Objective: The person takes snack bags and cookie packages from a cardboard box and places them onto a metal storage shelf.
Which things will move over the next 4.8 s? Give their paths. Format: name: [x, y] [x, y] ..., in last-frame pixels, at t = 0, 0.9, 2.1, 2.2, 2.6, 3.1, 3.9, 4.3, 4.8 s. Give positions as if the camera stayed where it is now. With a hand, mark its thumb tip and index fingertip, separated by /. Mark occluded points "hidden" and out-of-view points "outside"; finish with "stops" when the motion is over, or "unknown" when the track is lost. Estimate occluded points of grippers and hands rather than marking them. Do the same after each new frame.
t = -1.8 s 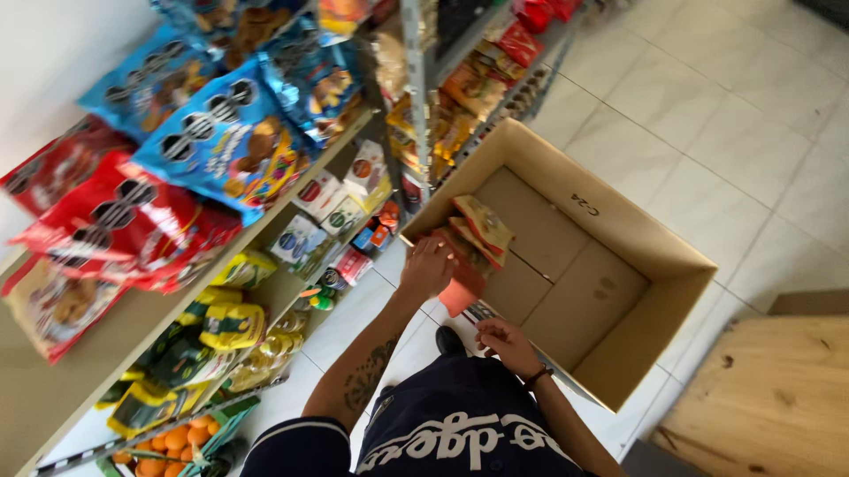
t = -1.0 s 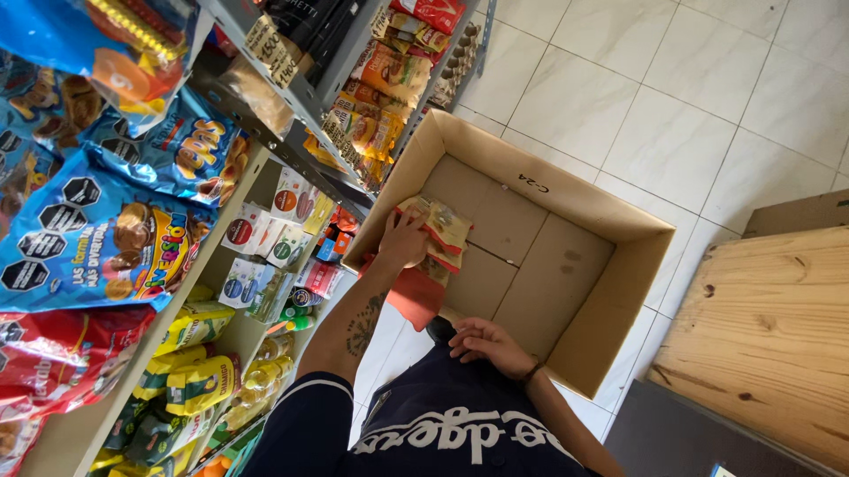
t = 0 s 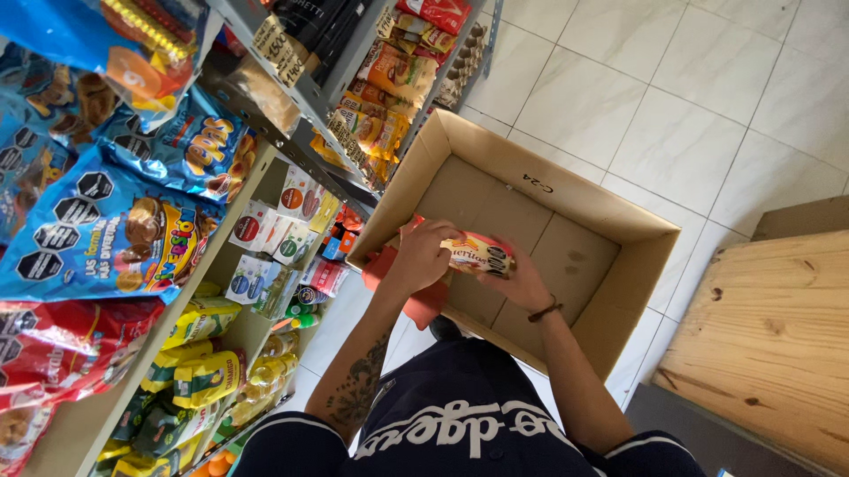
cream and red Materitos bag: [467, 252] [396, 287] [187, 461] [182, 460] outside outside outside outside outside
left hand: [446, 253]/[460, 241] [397, 324]/[379, 290] outside outside outside outside outside outside [95, 433]/[60, 427]
right hand: [473, 277]/[490, 234] [413, 303]/[412, 277] [221, 472]/[205, 436] [222, 473]/[197, 434] [219, 466]/[202, 415] [270, 446]/[270, 408] [288, 420]/[296, 393] [287, 432]/[293, 408] [312, 413]/[317, 393]

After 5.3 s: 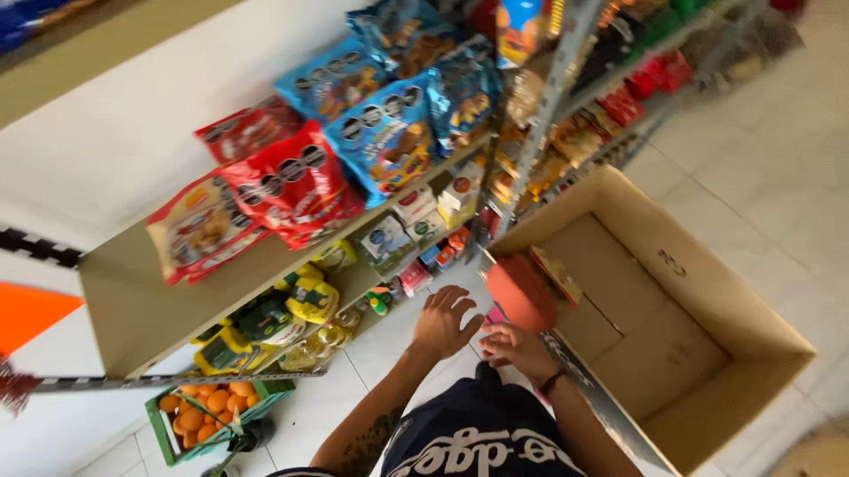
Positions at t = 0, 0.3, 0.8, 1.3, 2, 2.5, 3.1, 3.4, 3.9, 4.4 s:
cream and red Materitos bag: [556, 274] [556, 274] [565, 280] [596, 291] [655, 313] [609, 282] [413, 275] [315, 294] [216, 259] [209, 253]
left hand: [481, 317]/[473, 307] [535, 298]/[529, 289] [548, 295]/[551, 275] [586, 286]/[589, 289] [640, 263]/[656, 251] [579, 299]/[577, 276] [425, 312]/[402, 287] [315, 333]/[287, 314] [216, 287]/[185, 283] [209, 280]/[163, 272]
right hand: [481, 341]/[482, 328] [543, 348]/[541, 333] [625, 362]/[617, 350] [626, 343]/[638, 328] [656, 328]/[655, 326] [616, 290]/[611, 290] [441, 308]/[434, 261] [361, 308]/[359, 271] [257, 271]/[261, 238] [251, 273]/[254, 230]

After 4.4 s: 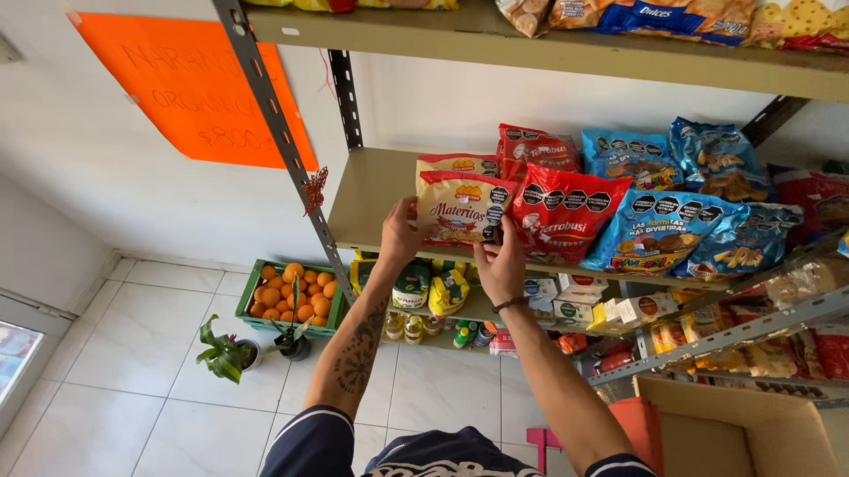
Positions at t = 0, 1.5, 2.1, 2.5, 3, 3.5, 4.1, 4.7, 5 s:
cream and red Materitos bag: [651, 467] [651, 467] [651, 467] [651, 467] [651, 467] [651, 467] [651, 467] [667, 454] [667, 471]
left hand: [441, 226]/[417, 197] [425, 250]/[421, 247] [419, 252]/[417, 251] [422, 256]/[420, 255] [475, 301]/[475, 302] [593, 392]/[592, 392] [665, 454]/[663, 444] [693, 427]/[688, 424] [701, 448]/[707, 447]
right hand: [477, 244]/[503, 218] [469, 279]/[473, 257] [477, 285]/[479, 270] [478, 289]/[479, 274] [515, 324]/[518, 310] [626, 437]/[633, 426] outside outside outside

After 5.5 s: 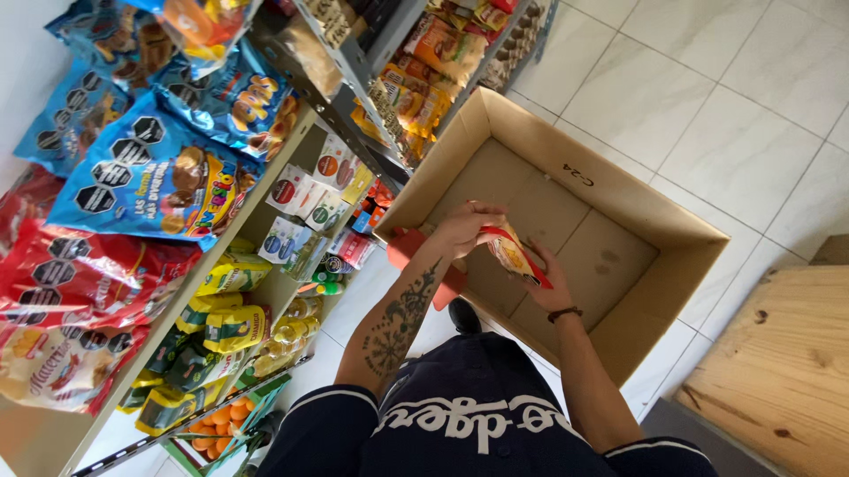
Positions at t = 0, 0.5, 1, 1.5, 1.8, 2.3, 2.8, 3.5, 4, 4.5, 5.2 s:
cream and red Materitos bag: [64, 363] [64, 363] [64, 363] [64, 363] [64, 363] [64, 363] [64, 363] [64, 363] [64, 363] [46, 378] [50, 358]
cream and red Materitos bag: [512, 252] [486, 251] [348, 292] [195, 395] [104, 464] outside outside outside outside stops
left hand: [503, 217]/[506, 208] [434, 226]/[437, 207] [341, 354]/[328, 292] [220, 426]/[199, 400] outside/[123, 467] outside/[15, 472] outside outside [11, 450]/[7, 453] [95, 432]/[81, 429] [75, 405]/[81, 407]
right hand: [510, 276]/[533, 240] [464, 265]/[483, 231] [362, 326]/[367, 292] [213, 420]/[210, 394] outside/[154, 468] outside outside/[76, 456] outside/[144, 466] [183, 464]/[181, 447] [243, 428]/[250, 414] [275, 420]/[278, 408]

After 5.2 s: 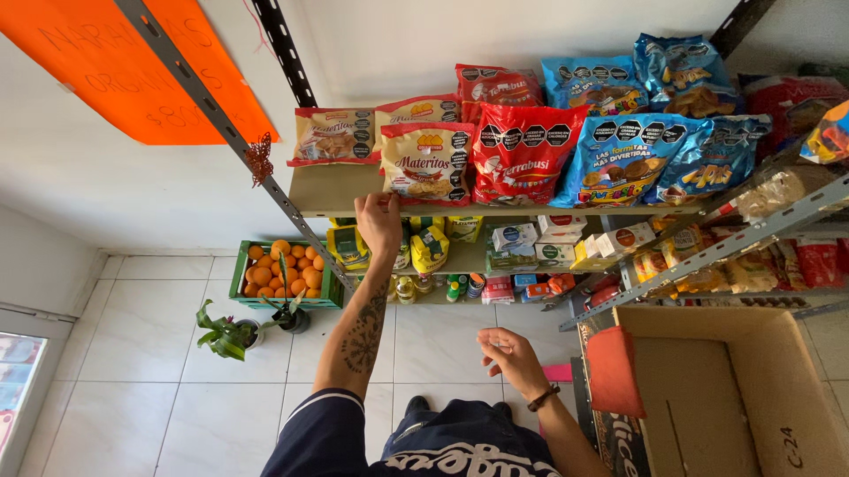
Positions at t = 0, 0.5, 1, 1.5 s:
left hand: [394, 196]/[389, 200] [403, 213]/[402, 210] [488, 268]/[483, 267] [592, 346]/[587, 338]
right hand: [481, 343]/[476, 337] [470, 346]/[468, 340] [497, 348]/[493, 343] [593, 382]/[590, 378]

